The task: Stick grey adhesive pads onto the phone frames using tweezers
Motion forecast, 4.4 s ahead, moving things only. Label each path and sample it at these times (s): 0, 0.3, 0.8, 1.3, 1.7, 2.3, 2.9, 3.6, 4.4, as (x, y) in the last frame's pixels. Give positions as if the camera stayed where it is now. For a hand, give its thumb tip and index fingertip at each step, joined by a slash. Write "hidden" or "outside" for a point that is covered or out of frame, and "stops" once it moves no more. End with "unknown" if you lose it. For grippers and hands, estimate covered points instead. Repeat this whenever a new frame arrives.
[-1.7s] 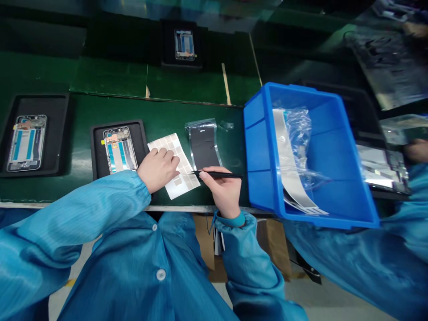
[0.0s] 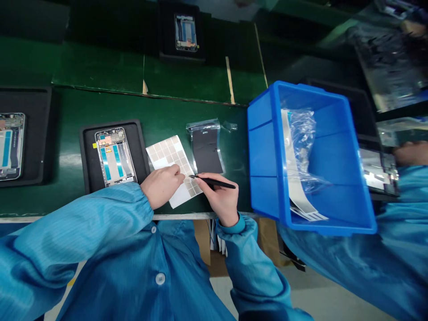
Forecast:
black tweezers: (214, 182) (214, 182) (217, 185) (212, 192) (223, 188) (197, 188) (173, 185) (130, 136) (129, 136)
small grey adhesive pad: hidden hidden (187, 183) (184, 183) (186, 179) (160, 186) (138, 190) (107, 147) (107, 145)
left hand: (180, 181)/(178, 181) (180, 181)/(179, 181) (179, 180)/(180, 178) (177, 174)/(178, 179) (176, 174)/(181, 176) (155, 189)/(156, 193) (130, 186)/(132, 180) (101, 163)/(102, 149) (103, 163)/(103, 149)
right hand: (197, 179)/(198, 176) (196, 179)/(198, 175) (199, 181)/(201, 178) (195, 188)/(195, 186) (203, 183)/(206, 181) (175, 189)/(179, 182) (152, 187)/(154, 183) (110, 140)/(119, 142) (110, 141)/(117, 141)

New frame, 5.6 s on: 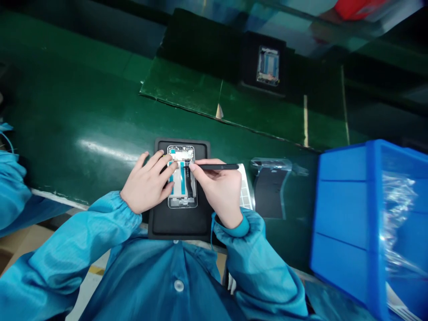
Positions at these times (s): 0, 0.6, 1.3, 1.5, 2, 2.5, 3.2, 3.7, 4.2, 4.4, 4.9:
black tweezers: (213, 167) (218, 190) (296, 246) (334, 250) (376, 230) (364, 219) (360, 222) (363, 223) (338, 205) (264, 184) (206, 151)
black tray with phone frame: (181, 184) (181, 185) (189, 195) (193, 181) (193, 181) (193, 181) (193, 181) (193, 181) (193, 181) (187, 191) (182, 185)
clear film with black adhesive strips: (270, 189) (270, 189) (270, 189) (272, 188) (268, 193) (277, 203) (275, 205) (272, 203) (271, 195) stops
left hand: (172, 181)/(179, 165) (169, 188)/(172, 168) (202, 184)/(207, 167) (270, 178)/(279, 162) (286, 177)/(290, 175) (298, 187)/(299, 187) (294, 186)/(296, 188) (288, 182)/(285, 183) (236, 158)/(243, 145) (176, 155)/(180, 150) (165, 166)/(175, 156)
right hand: (190, 164)/(194, 164) (197, 187)/(198, 185) (269, 234)/(270, 230) (304, 232)/(306, 227) (345, 210)/(345, 206) (336, 204)/(341, 201) (332, 204)/(335, 204) (332, 204)/(339, 205) (304, 191)/(299, 188) (239, 179)/(238, 179) (187, 151)/(188, 152)

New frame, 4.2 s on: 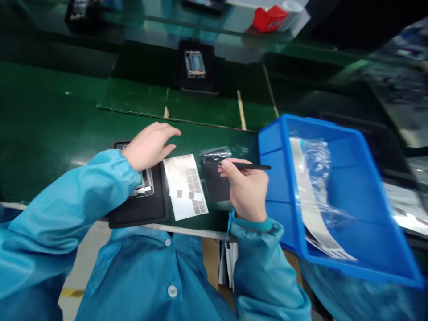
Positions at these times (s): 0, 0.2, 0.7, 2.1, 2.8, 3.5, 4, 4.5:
black tweezers: (244, 166) (191, 160) (153, 144) (152, 146) (161, 138) (190, 176) (217, 193) (245, 216)
black tray with phone frame: (139, 187) (137, 178) (137, 176) (135, 173) (132, 174) (101, 169) (43, 134) (43, 134)
left hand: (173, 145)/(178, 135) (127, 151)/(132, 147) (124, 163)/(130, 153) (124, 164)/(131, 153) (128, 166)/(136, 158) (87, 158)/(85, 164) (139, 102)/(135, 104) unknown
right hand: (221, 160)/(223, 160) (173, 160)/(175, 161) (138, 147)/(141, 149) (136, 149)/(140, 151) (141, 141)/(147, 142) (175, 175)/(178, 173) (201, 189)/(200, 186) (231, 207)/(227, 204)

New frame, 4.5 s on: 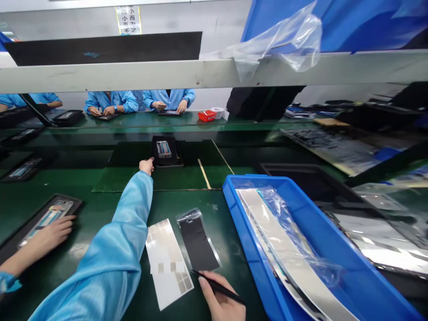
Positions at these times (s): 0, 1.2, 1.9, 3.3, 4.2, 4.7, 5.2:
black tweezers: (219, 287) (199, 280) (193, 267) (191, 270) (197, 275) (173, 270) (146, 263)
small grey adhesive pad: hidden hidden hidden (171, 267) (167, 269) (144, 270) (114, 272)
right hand: (202, 277)/(203, 275) (182, 276)/(185, 270) (178, 265)/(180, 260) (178, 267)/(179, 263) (181, 273)/(182, 271) unknown

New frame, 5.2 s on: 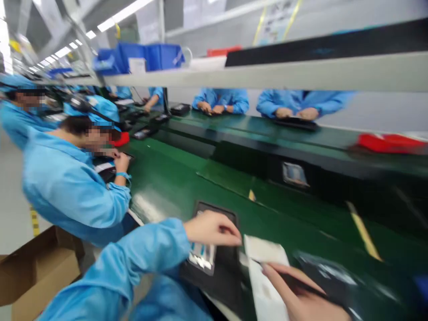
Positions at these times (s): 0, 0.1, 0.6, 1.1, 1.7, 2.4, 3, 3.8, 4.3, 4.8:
black tweezers: (288, 282) (283, 275) (254, 260) (244, 256) (244, 250) (232, 238) stops
small grey adhesive pad: (237, 258) (233, 253) (216, 247) (212, 245) (216, 242) (209, 231) stops
left hand: (240, 244)/(238, 239) (229, 242)/(229, 240) (215, 244)/(216, 247) (210, 238)/(209, 239) (195, 244)/(198, 234) (200, 239)/(202, 231) (200, 239)/(202, 231) (200, 239)/(202, 230) (200, 239)/(204, 232) (201, 241)/(207, 233)

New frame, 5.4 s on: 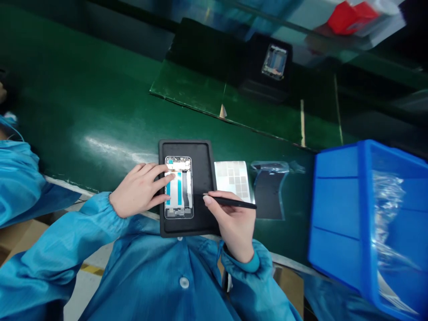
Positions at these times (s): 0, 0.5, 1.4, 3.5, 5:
black tweezers: (227, 202) (235, 216) (257, 222) (287, 238) (261, 216)
black tray with phone frame: (184, 187) (185, 189) (149, 168) hidden hidden
black tray with phone frame: (271, 62) (271, 62) (271, 62) hidden (114, 131)
left hand: (168, 195)/(175, 179) (167, 193)/(171, 174) (127, 159)/(127, 155) unknown
right hand: (204, 195)/(208, 193) (211, 208)/(213, 204) (239, 215)/(236, 210) (272, 226)/(270, 222) (242, 209)/(243, 208)

